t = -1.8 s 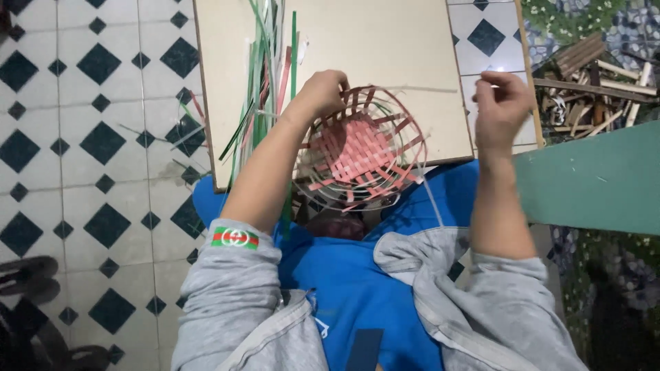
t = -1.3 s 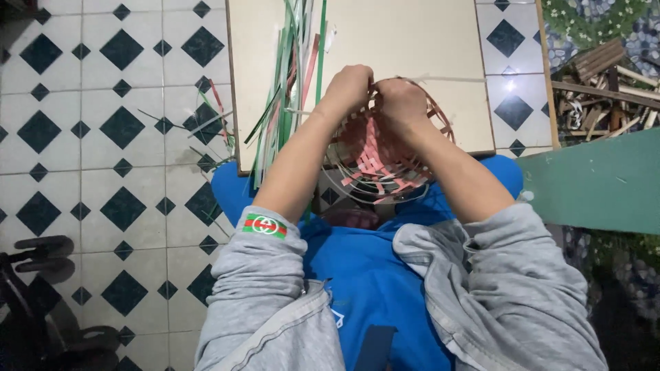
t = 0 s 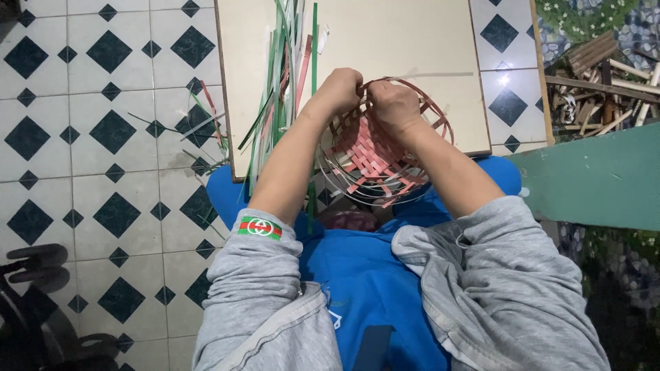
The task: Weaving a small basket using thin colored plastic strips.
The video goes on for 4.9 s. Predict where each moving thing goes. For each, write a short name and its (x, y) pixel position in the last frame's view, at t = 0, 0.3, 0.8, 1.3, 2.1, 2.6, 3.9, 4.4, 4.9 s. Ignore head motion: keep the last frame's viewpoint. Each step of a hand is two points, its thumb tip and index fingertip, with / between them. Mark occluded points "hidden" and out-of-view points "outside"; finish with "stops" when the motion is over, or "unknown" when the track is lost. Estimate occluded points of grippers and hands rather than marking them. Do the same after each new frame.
white plastic weaving strip: (415, 75) (417, 71) (418, 71) (419, 69) (414, 71) (420, 73) (429, 80) (427, 80) (430, 88)
left hand: (355, 99)/(359, 97) (355, 106)/(360, 93) (349, 99)/(360, 90) (356, 102)/(362, 86) (344, 100)/(357, 104) (350, 94)/(359, 102) (347, 95)/(365, 63) (352, 91)/(373, 65) (354, 88)/(380, 61)
right hand: (376, 93)/(377, 96) (376, 90)/(378, 93) (379, 93)/(376, 96) (377, 93)/(380, 99) (428, 82)/(428, 96) (486, 51)/(487, 38) (398, 93)/(403, 95) (400, 83)/(399, 86) (400, 87)/(388, 83)

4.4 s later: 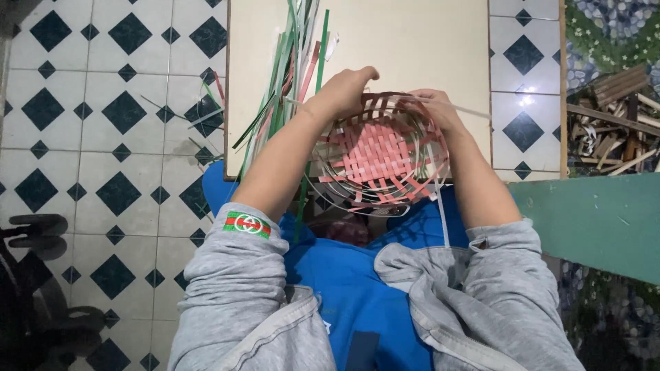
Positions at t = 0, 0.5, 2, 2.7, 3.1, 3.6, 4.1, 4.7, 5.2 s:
pink woven plastic basket: (379, 153) (375, 156) (375, 160) (376, 158) (377, 156) (373, 157) stops
white plastic weaving strip: (431, 100) (431, 109) (432, 120) (431, 116) (430, 111) (429, 113) (428, 114) (428, 112) (437, 118)
left hand: (352, 102)/(376, 78) (354, 100)/(384, 75) (363, 109)/(394, 79) (365, 105)/(392, 80) (355, 97)/(386, 85) (350, 102)/(378, 94) (358, 100)/(379, 91) (351, 101)/(376, 89) (368, 110)/(383, 93)
right hand: (404, 99)/(403, 102) (399, 105)/(389, 98) (398, 117)/(391, 111) (407, 125)/(410, 124) (405, 125)/(404, 115) (483, 104)/(486, 89) (394, 176)/(390, 109) (390, 147)/(382, 116) (381, 144)/(379, 112)

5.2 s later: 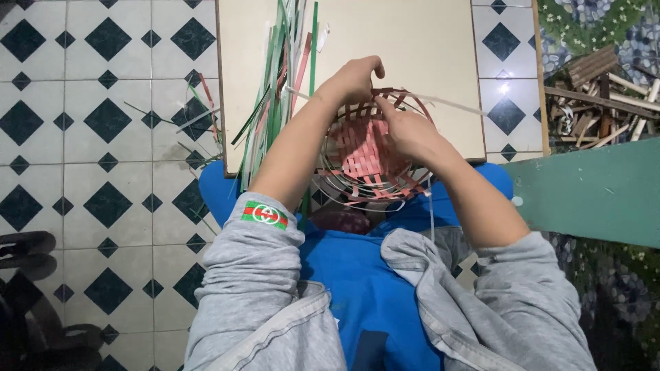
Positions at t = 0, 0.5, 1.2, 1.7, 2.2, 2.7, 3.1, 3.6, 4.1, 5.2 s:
pink woven plastic basket: (374, 146) (382, 141) (382, 137) (428, 95) (381, 104) (382, 103) (379, 108) (376, 117) (372, 118) (368, 120)
left hand: (366, 96)/(379, 79) (366, 83)/(389, 70) (398, 177)/(390, 138) (440, 126)/(453, 99) (393, 150)/(392, 143) (410, 142)/(413, 135) (413, 152)/(413, 141) (410, 149)/(403, 148) (407, 144)/(399, 150) (403, 149)/(395, 147)
right hand: (383, 127)/(378, 96) (497, 85)/(494, 84) (392, 102)/(387, 62) (487, 60)/(485, 59) (428, 139)/(435, 124) (418, 120)/(420, 119) (420, 116)/(422, 121) (425, 118)/(425, 117) (419, 126)/(423, 126) (417, 125)/(420, 129)

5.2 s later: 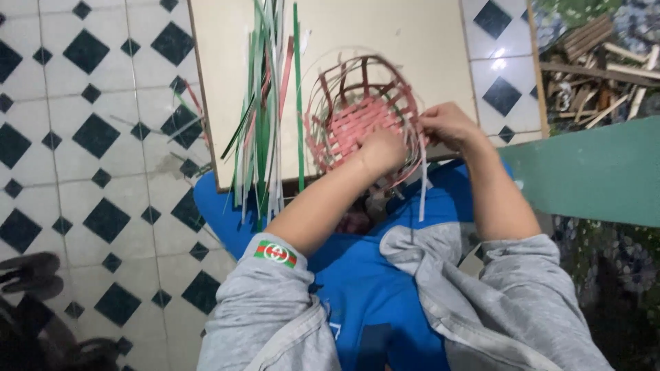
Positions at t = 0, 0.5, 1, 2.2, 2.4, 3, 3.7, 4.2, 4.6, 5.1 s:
left hand: (402, 152)/(394, 149) (400, 154)/(395, 151) (393, 152)/(389, 155) (400, 147)/(402, 131) (399, 149)/(401, 140) (397, 152)/(400, 145) (396, 152)/(398, 145) (382, 167)/(401, 153) (400, 152)/(399, 148) (396, 157)/(395, 152)
right hand: (416, 125)/(418, 129) (414, 113)/(418, 115) (407, 123)/(410, 117) (414, 112)/(416, 114) (423, 135)/(425, 138) (414, 135)/(419, 138) (434, 135)/(437, 128) (416, 92)/(416, 90) (424, 169)/(427, 171) (416, 157)/(419, 161)

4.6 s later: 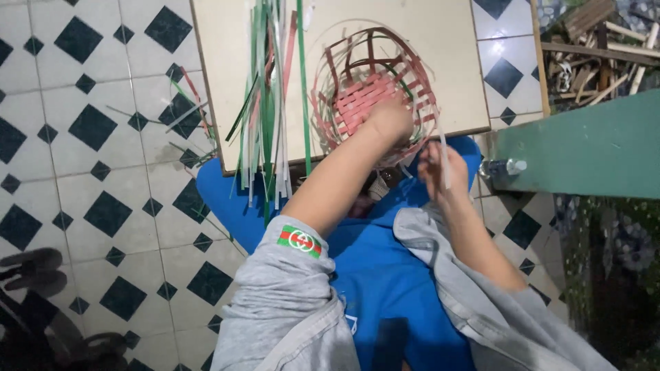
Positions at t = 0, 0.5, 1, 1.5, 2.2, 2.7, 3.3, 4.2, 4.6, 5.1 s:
left hand: (404, 131)/(402, 127) (400, 135)/(398, 130) (404, 133)/(402, 128) (404, 128)/(402, 131) (411, 129)/(409, 130) (390, 139)/(404, 130) (386, 140)/(409, 128) (405, 125)/(404, 122) (389, 133)/(394, 136) (384, 31)/(396, 22)
right hand: (429, 146)/(432, 147) (420, 134)/(423, 138) (421, 125)/(423, 129) (442, 86)/(447, 79) (419, 84)/(418, 79) (402, 62)/(403, 67) (425, 50)/(415, 43) (412, 73)/(417, 76) (411, 66)/(416, 69) (416, 73)/(413, 72)

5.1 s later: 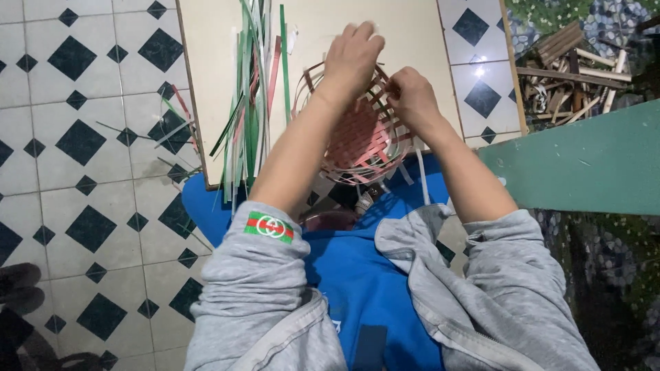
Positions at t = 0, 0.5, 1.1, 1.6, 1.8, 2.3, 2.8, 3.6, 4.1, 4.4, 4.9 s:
pink woven plastic basket: (356, 124) (374, 135) (358, 146) (357, 147) (359, 144) (365, 142) (367, 144) (365, 139) stops
white plastic weaving strip: hidden hidden (422, 102) (417, 106) (419, 103) (408, 91) (414, 95) (425, 86) stops
left hand: (361, 56)/(372, 48) (338, 81)/(344, 79) (325, 100)/(327, 95) (321, 107)/(326, 96) (325, 104)/(324, 99) (325, 104)/(325, 101) (331, 101)/(330, 101) (336, 97)/(327, 99) (332, 95)/(329, 101) (331, 95)/(326, 101) (329, 91)/(324, 98)
right hand: (392, 94)/(389, 93) (402, 85)/(387, 85) (340, 101)/(337, 107) (336, 105)/(336, 110) (328, 121)/(327, 124) (429, 93)/(429, 95) (457, 101)/(443, 105) (348, 92)/(351, 98) (362, 95)/(360, 104) (353, 91)/(352, 98) (354, 101)/(351, 99)

